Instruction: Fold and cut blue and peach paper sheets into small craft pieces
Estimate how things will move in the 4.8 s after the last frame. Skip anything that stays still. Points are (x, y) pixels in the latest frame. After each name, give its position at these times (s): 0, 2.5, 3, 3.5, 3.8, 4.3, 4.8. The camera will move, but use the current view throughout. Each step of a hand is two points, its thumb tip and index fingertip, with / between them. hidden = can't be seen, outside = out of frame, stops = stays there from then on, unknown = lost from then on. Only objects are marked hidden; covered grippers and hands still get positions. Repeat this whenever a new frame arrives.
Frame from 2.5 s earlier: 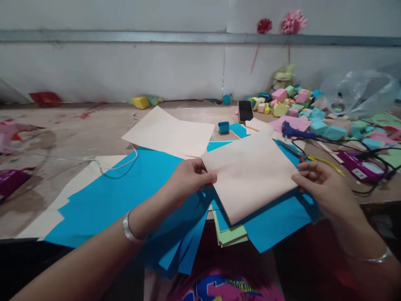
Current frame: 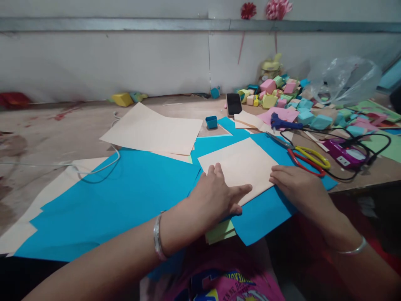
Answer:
folded peach paper sheet: (241, 170) (243, 173) (243, 170) (239, 170) (241, 175) (253, 181) (251, 185)
left hand: (242, 210)/(251, 184) (267, 252)/(245, 208) (271, 261)/(242, 207) (269, 288)/(250, 214) (222, 225)/(227, 205) (233, 224)/(229, 200) (226, 213)/(230, 200)
right hand: (276, 176)/(272, 179) (263, 224)/(251, 202) (285, 192)/(280, 173) (256, 218)/(248, 210) (268, 211)/(253, 209) (288, 218)/(271, 212) (278, 222)/(266, 209)

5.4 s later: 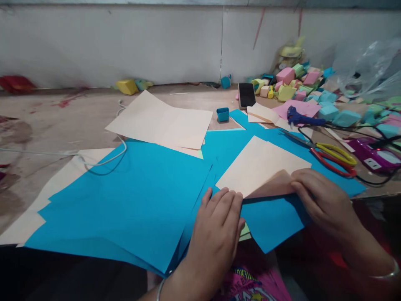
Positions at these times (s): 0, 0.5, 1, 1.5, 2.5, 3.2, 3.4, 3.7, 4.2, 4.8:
left hand: (242, 217)/(245, 197) (240, 216)/(243, 203) (240, 216)/(243, 199) (251, 221)/(242, 193) (266, 224)/(245, 194) (291, 242)/(250, 196) (291, 237)/(259, 189) (316, 233)/(284, 188) (292, 241)/(260, 199) (299, 240)/(263, 193)
right hand: (293, 187)/(291, 190) (278, 177)/(291, 186) (276, 177)/(287, 184) (275, 176)/(287, 184) (275, 174)/(283, 178) (288, 172)/(289, 178) (289, 172)/(290, 178) (293, 176)/(293, 182) (290, 174)/(292, 180) (288, 172)/(288, 178)

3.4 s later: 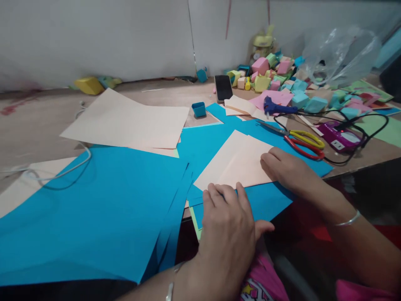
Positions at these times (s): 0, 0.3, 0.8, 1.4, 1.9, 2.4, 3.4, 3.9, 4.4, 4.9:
folded peach paper sheet: (237, 162) (240, 163) (240, 164) (238, 161) (237, 157) (241, 160) (252, 173) (252, 175) (262, 175) (265, 162)
left hand: (267, 226)/(235, 184) (290, 217)/(259, 179) (268, 230)/(238, 193) (268, 229)/(235, 187) (267, 221)/(247, 178) (265, 219)/(249, 179) (219, 198)/(223, 198) (229, 197)/(227, 187) (219, 190)/(223, 189) (211, 181)/(215, 179)
right hand: (265, 162)/(267, 168) (269, 166)/(269, 172) (266, 164)/(268, 170) (264, 163)/(265, 168) (251, 163)/(250, 165) (286, 161)/(281, 163) (302, 191)/(297, 170) (304, 188)/(290, 187) (298, 180)/(288, 173) (276, 167)/(275, 166)

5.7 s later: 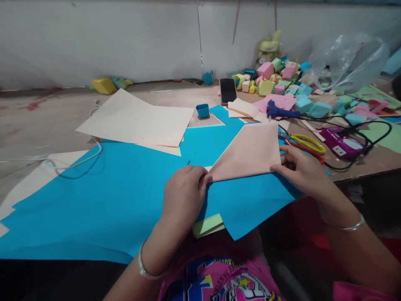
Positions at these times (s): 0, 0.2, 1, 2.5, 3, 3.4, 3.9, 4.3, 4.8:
folded peach paper sheet: (251, 153) (249, 154) (243, 158) (243, 159) (241, 160) (239, 159) (246, 160) (245, 159) (240, 160)
red and yellow scissors: (298, 143) (298, 143) (298, 143) (298, 143) (298, 143) (298, 143) (290, 139) outside (278, 152)
left hand: (207, 176)/(206, 180) (208, 176)/(206, 178) (212, 182)/(218, 181) (193, 201)/(200, 182) (194, 206)/(200, 190) (206, 207)/(220, 191) (223, 192)/(232, 166) (221, 189)/(231, 166) (211, 186)/(222, 172)
right hand: (272, 166)/(272, 152) (272, 164)/(272, 150) (273, 166)/(270, 169) (285, 177)/(272, 169) (283, 179)/(272, 168) (281, 178)/(272, 170) (304, 149)/(292, 138) (385, 110)/(393, 77) (289, 164)/(278, 150)

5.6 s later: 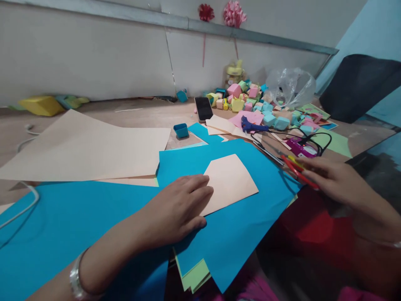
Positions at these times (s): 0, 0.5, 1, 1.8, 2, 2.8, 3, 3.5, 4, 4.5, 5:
folded peach paper sheet: (228, 181) (228, 181) (228, 181) (232, 181) (232, 182) (234, 189) stops
red and yellow scissors: (289, 165) (267, 160) (271, 163) stops
thin craft knife: hidden hidden hidden (285, 190) (281, 192) (284, 208) (284, 208) (281, 213) (279, 212) (273, 213) (274, 218)
left hand: (206, 220)/(214, 198) (206, 219)/(215, 196) (207, 222)/(214, 195) (219, 211)/(220, 182) unknown
right hand: (303, 169)/(292, 159) (272, 156)/(273, 160) (262, 148)/(266, 150) (301, 204)/(288, 190) (298, 206)/(284, 191) (300, 213)/(286, 203) (302, 214)/(289, 205) (301, 223)/(283, 210) (302, 222)/(281, 210) (302, 224)/(277, 216) (308, 232)/(283, 222)

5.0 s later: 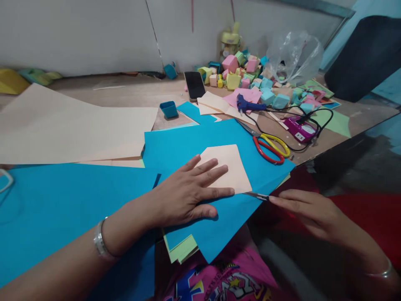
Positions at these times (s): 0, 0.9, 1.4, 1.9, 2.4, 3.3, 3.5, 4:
folded peach paper sheet: (224, 171) (224, 173) (224, 173) (225, 172) (225, 172) (230, 177) stops
thin craft knife: (263, 197) (250, 203) (255, 202) (251, 203) (241, 207) (256, 203) (251, 205) (239, 213)
right hand: (296, 209)/(271, 200) (282, 216)/(257, 205) (282, 213)/(264, 199) (278, 214)/(258, 203) (270, 220)/(250, 205) (285, 213)/(263, 202) (280, 212)/(258, 204) (270, 221)/(245, 210)

